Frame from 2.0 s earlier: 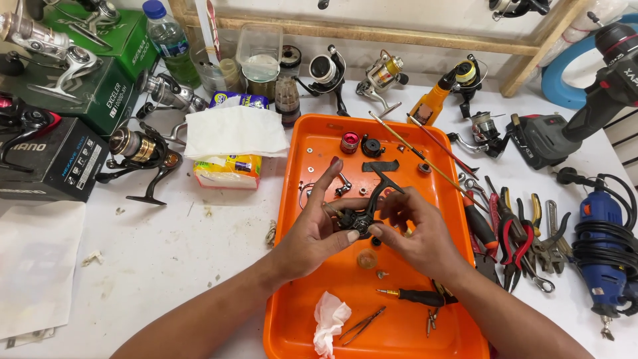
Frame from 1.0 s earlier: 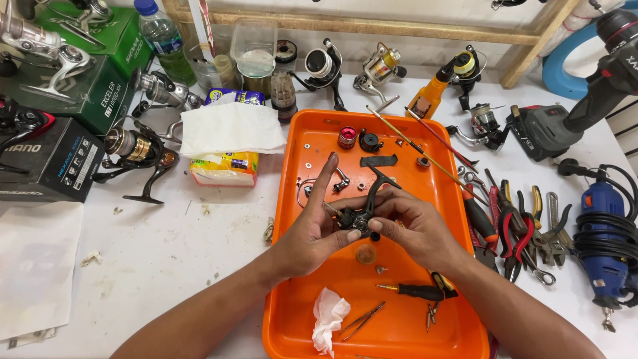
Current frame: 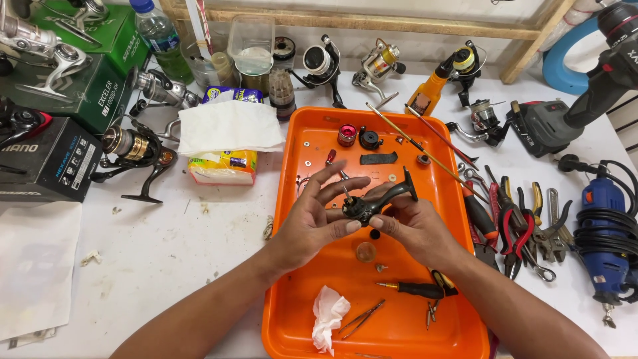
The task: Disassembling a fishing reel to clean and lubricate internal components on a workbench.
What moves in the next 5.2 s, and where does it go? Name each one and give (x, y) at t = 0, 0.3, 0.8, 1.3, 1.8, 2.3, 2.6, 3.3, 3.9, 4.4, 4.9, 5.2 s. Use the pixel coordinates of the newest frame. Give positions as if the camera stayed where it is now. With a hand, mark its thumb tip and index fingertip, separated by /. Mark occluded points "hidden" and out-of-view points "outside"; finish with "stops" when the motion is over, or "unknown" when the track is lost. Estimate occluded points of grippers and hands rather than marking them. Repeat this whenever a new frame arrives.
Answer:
black fishing reel body: (367, 207) (364, 205) (365, 217) (365, 212) (355, 196) (343, 184) (339, 181) (346, 195) (344, 195) (343, 192) (349, 209) (350, 215)
left hand: (356, 226)/(343, 162) (362, 224)/(358, 190) (360, 233)/(356, 189) (364, 233)/(356, 186) (349, 211)/(346, 182) (328, 186)/(334, 165) (331, 191)/(331, 163) (335, 208)/(344, 184) (337, 205)/(343, 179) (338, 204)/(332, 173) (352, 216)/(358, 197) (353, 222)/(360, 201)
right hand: (367, 217)/(357, 210) (373, 217)/(370, 205) (372, 221)/(377, 204) (374, 217)/(381, 205) (394, 197)/(391, 179) (406, 187)/(395, 177) (400, 188)/(388, 194) (389, 198)/(390, 174) (387, 196)/(388, 174) (398, 187)/(405, 164) (373, 211)/(376, 200) (372, 214)/(374, 210)

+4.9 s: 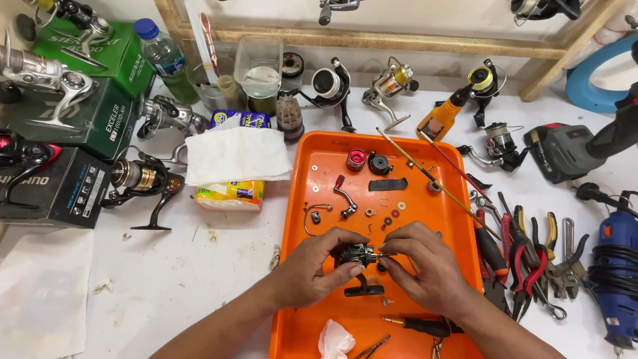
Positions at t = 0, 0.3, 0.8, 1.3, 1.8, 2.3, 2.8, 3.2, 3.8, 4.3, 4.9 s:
black fishing reel body: (356, 256) (357, 263) (358, 262) (360, 267) (364, 271) stops
left hand: (359, 267)/(366, 243) (361, 274)/(367, 248) (360, 276)/(364, 239) (362, 282)/(367, 239) (360, 283)/(362, 255) stops
right hand: (381, 259)/(384, 248) (380, 263)/(382, 258) (383, 265)/(382, 260) (385, 268)/(385, 266) (387, 270)/(383, 272) (384, 274)/(384, 271) (387, 270)/(383, 271) (387, 272)/(385, 275) (391, 265)/(386, 270) stops

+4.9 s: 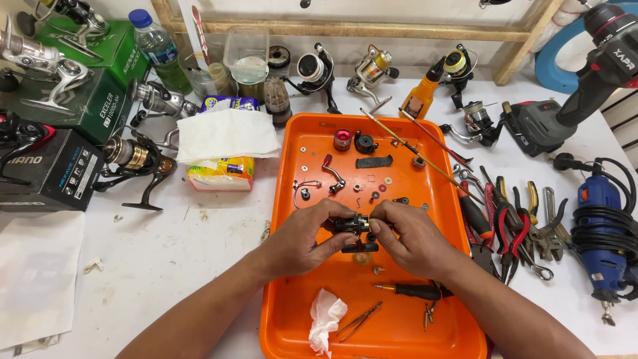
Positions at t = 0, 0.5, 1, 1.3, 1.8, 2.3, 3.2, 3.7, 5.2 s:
left hand: (350, 237)/(350, 213) (348, 236)/(348, 211) (348, 236)/(347, 213) (352, 238)/(351, 215) (351, 238)/(352, 214) (352, 237)/(353, 203) stops

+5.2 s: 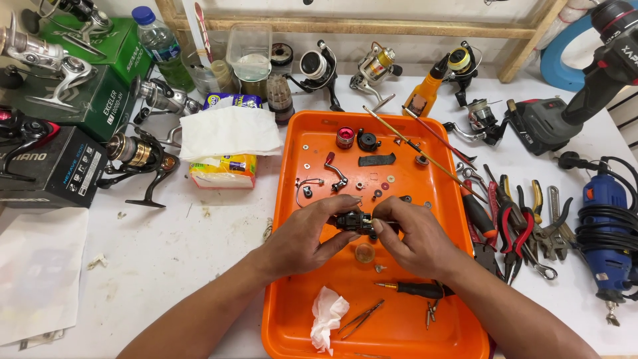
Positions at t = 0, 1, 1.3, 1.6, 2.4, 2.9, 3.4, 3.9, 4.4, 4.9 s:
left hand: (353, 234)/(356, 197) (354, 235)/(359, 199) (355, 237)/(360, 202) (356, 236)/(362, 201) (354, 234)/(363, 200) (345, 234)/(350, 193) (350, 237)/(364, 229) (351, 239)/(366, 224) (353, 242)/(364, 209) (354, 247)/(365, 211)
right hand: (376, 218)/(373, 223) (375, 225)/(376, 225) (374, 228)/(377, 226) (375, 224)/(376, 223) (403, 211)/(396, 202) (392, 220)/(375, 200) (382, 218)/(378, 195) (380, 218)/(374, 195) (384, 216)/(375, 196) (390, 213)/(376, 195)

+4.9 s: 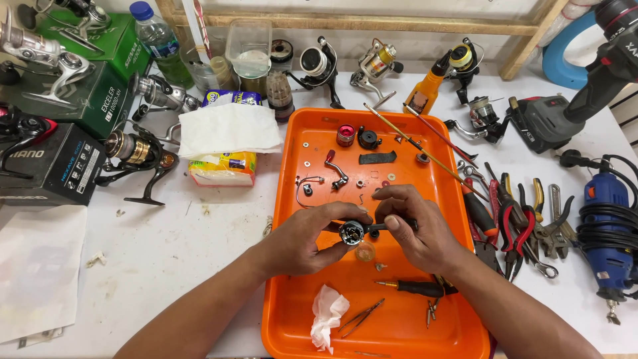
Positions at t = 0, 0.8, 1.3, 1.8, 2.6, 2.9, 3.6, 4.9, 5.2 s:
black fishing reel body: (357, 231) (357, 228) (354, 224) (326, 192) (319, 235) (313, 218) (300, 193) stops
left hand: (355, 245)/(366, 209) (354, 243)/(365, 208) (347, 237)/(354, 194) (310, 186)/(312, 152) (315, 224)/(352, 189) (306, 205)/(336, 180) (289, 184)/(308, 163) (293, 184)/(311, 164) (296, 185)/(315, 166)
right hand: (391, 211)/(377, 193) (393, 208)/(378, 189) (395, 248)/(377, 201) (403, 221)/(385, 184) (394, 213)/(380, 183) (380, 214)/(376, 186) (379, 187)/(376, 193) (332, 220)/(330, 208) (330, 220)/(328, 210)

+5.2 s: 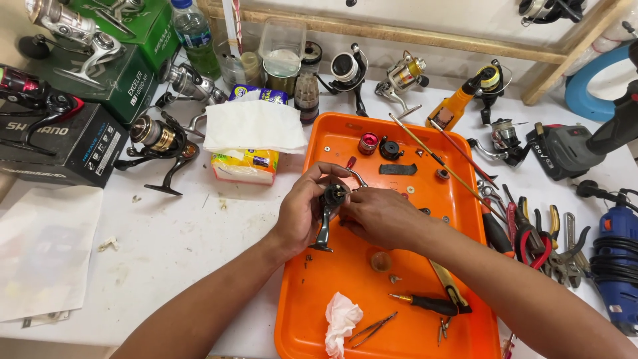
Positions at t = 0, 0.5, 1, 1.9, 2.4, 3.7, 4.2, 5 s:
black fishing reel body: (332, 199) (348, 182) (355, 189) (334, 176) (335, 177) (335, 178) (335, 178) (341, 181)
left hand: (326, 188)/(345, 172) (335, 181)/(338, 161) (351, 196)/(354, 163) (330, 190)/(330, 148) (327, 193)/(330, 146) (321, 188)/(330, 146) (322, 189)/(331, 145) (334, 199)/(336, 147)
right hand: (351, 226)/(349, 216) (399, 194)/(376, 191) (390, 172)/(392, 162) (311, 258)/(314, 252) (312, 257)/(312, 252) (329, 265)/(322, 257) (325, 262)/(320, 253) (364, 216)/(359, 206)

